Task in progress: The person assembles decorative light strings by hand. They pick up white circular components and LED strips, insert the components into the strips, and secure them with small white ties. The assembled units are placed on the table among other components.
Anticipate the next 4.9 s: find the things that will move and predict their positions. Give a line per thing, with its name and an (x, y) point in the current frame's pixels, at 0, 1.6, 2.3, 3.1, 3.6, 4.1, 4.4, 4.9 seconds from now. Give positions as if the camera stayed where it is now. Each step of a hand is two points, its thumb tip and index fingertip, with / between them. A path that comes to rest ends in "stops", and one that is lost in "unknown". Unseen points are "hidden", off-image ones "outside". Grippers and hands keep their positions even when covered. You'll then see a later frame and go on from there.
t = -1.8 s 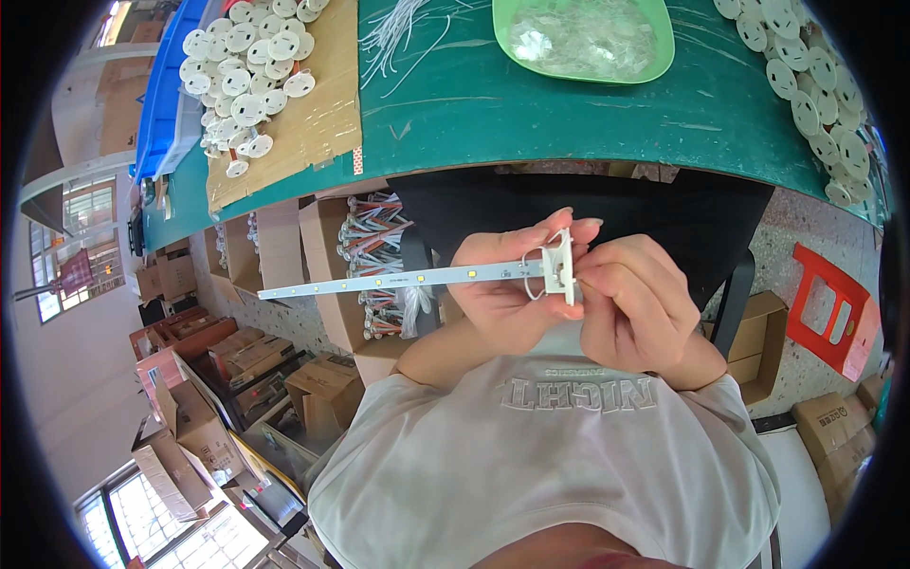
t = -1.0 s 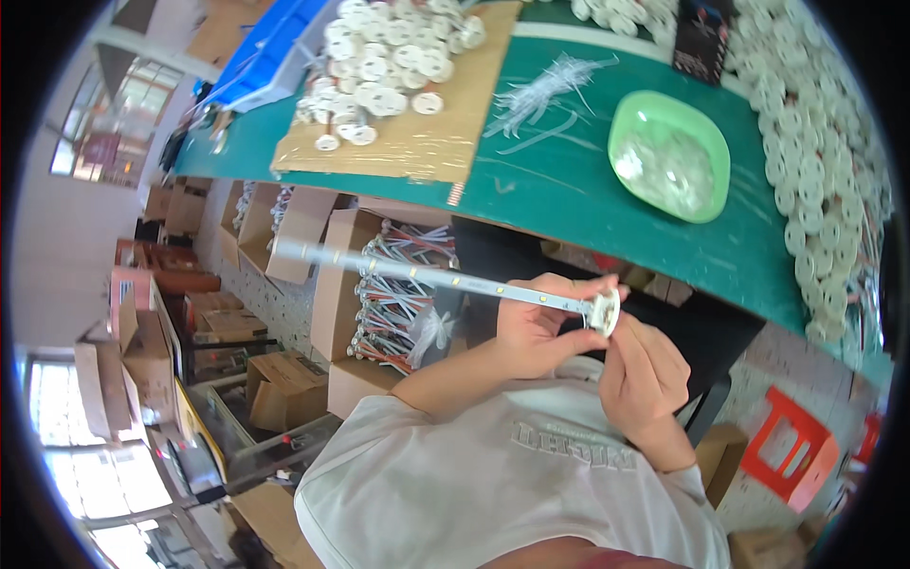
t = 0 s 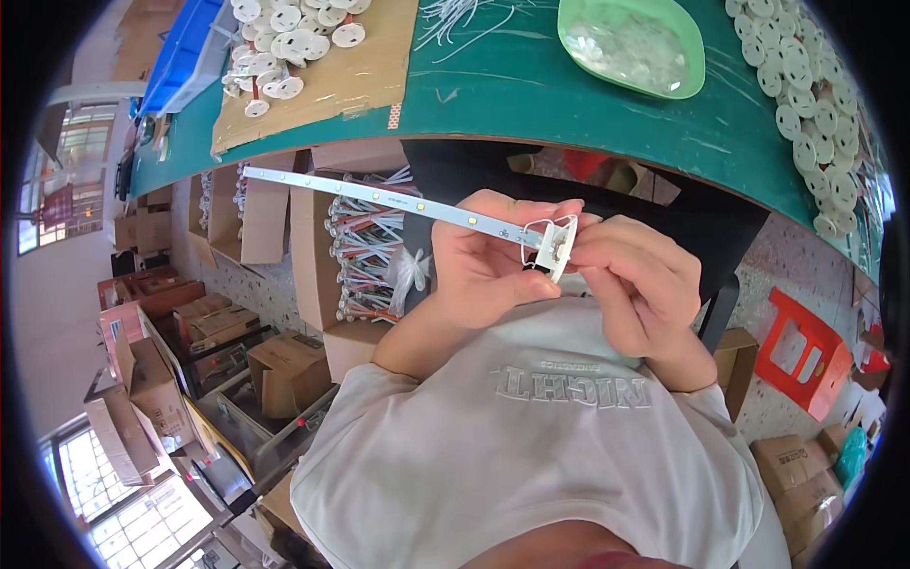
LED strip with round white base: (424, 208) (168, 84) hidden hidden hidden hidden hidden hidden
left hand: (553, 293)/(541, 211) (215, 48)/(216, 56) (406, 107)/(411, 116) (424, 59)/(412, 68) (405, 64)/(396, 70) (401, 61)/(393, 68) (407, 60)/(399, 66) (386, 58)/(376, 64)
right hand: (576, 260)/(578, 249) (644, 283)/(666, 254) (768, 462)/(773, 463) (744, 528)/(736, 513) (773, 539)/(754, 539) (791, 554)/(781, 555) (823, 443)/(840, 427) (553, 344)/(563, 334)

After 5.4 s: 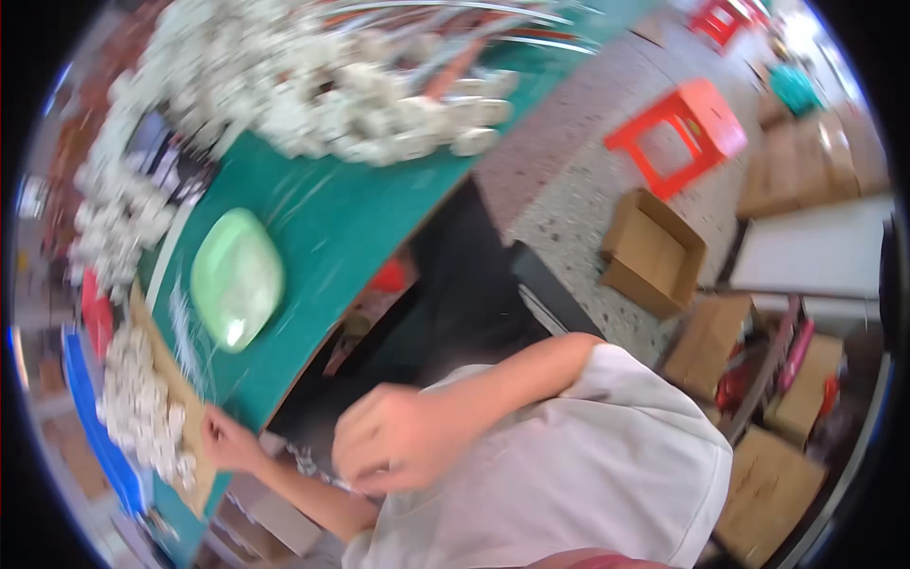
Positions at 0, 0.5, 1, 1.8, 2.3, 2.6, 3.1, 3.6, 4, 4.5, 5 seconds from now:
LED strip with round white base: hidden hidden hidden hidden hidden hidden hidden (349, 12) (376, 8) outside hidden
left hand: (208, 405)/(209, 408) (217, 410)/(221, 414) (216, 412)/(220, 416) (218, 414)/(222, 419) (218, 412)/(222, 416) stops
right hand: (361, 489)/(366, 480) (347, 290)/(349, 296) (347, 307)/(353, 307) (346, 352)/(347, 342) (337, 403)/(337, 385) (379, 279)/(369, 278) (381, 183)/(370, 205) outside (400, 5)/(398, 1) outside unknown

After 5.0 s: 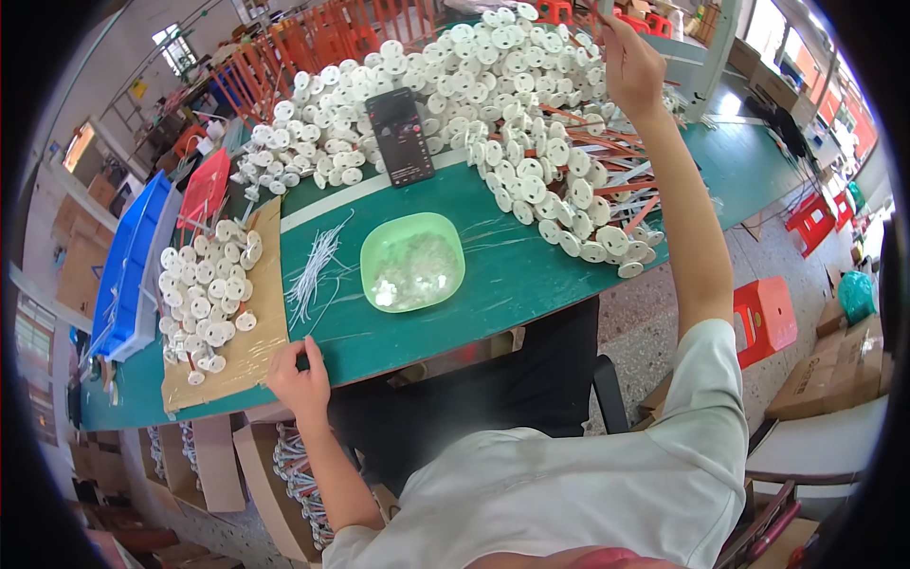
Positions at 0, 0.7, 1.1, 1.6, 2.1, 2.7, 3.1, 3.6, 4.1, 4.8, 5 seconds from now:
LED strip with round white base: (603, 20) (343, 308) (355, 314) (334, 305) (285, 324) (279, 336) (278, 331) (275, 324) (321, 392) (311, 460) (311, 449)
left hand: (305, 341)/(304, 348) (393, 384)/(421, 367) (420, 403)/(423, 348) (393, 402)/(407, 345) (389, 376)/(384, 340) (389, 335)/(376, 313) (387, 331)/(374, 310) (389, 326)/(373, 305) (441, 392)/(413, 362) (387, 453)/(350, 418) (396, 453)/(361, 415)
right hand: (606, 29)/(601, 18) (447, 411)/(439, 407) (441, 402)/(430, 399) (439, 405)/(414, 405) (405, 339)/(378, 332) (420, 277)/(414, 273) (408, 266)/(402, 259) (440, 240)/(435, 232) (454, 351)/(444, 348) (403, 445)/(397, 432) (413, 427)/(407, 415)

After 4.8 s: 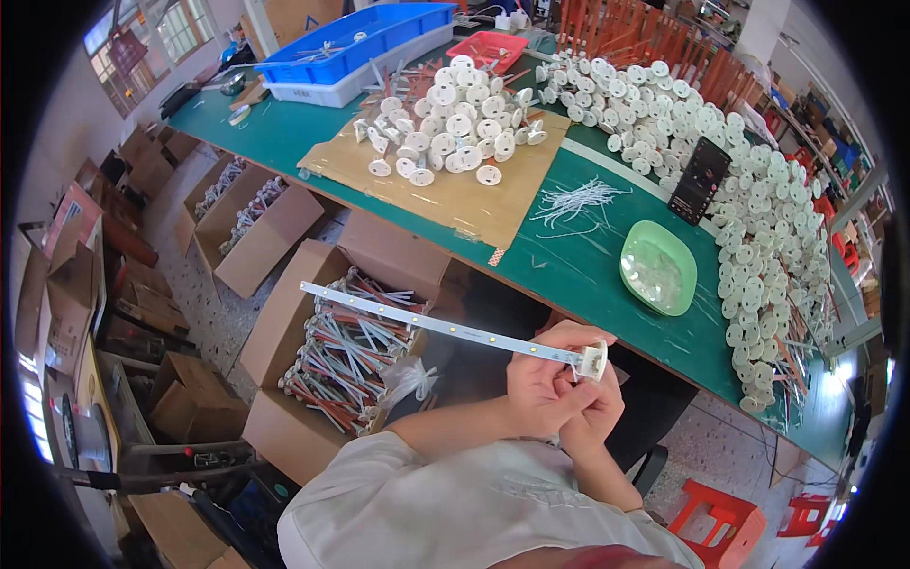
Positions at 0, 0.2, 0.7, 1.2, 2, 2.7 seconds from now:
LED strip with round white base: (458, 330) (469, 322) (484, 299) (506, 291) (523, 319) (541, 338)
left hand: (590, 385)/(594, 334) (595, 391)/(600, 339) (577, 387)/(586, 354) (589, 377)/(596, 345) (602, 380)/(598, 340) (589, 391)/(602, 339)
right hand: (559, 387)/(563, 373) (574, 380)/(577, 368) (568, 374)/(576, 364) (580, 367)/(589, 361) (625, 375)/(623, 376) (601, 386)/(610, 380)

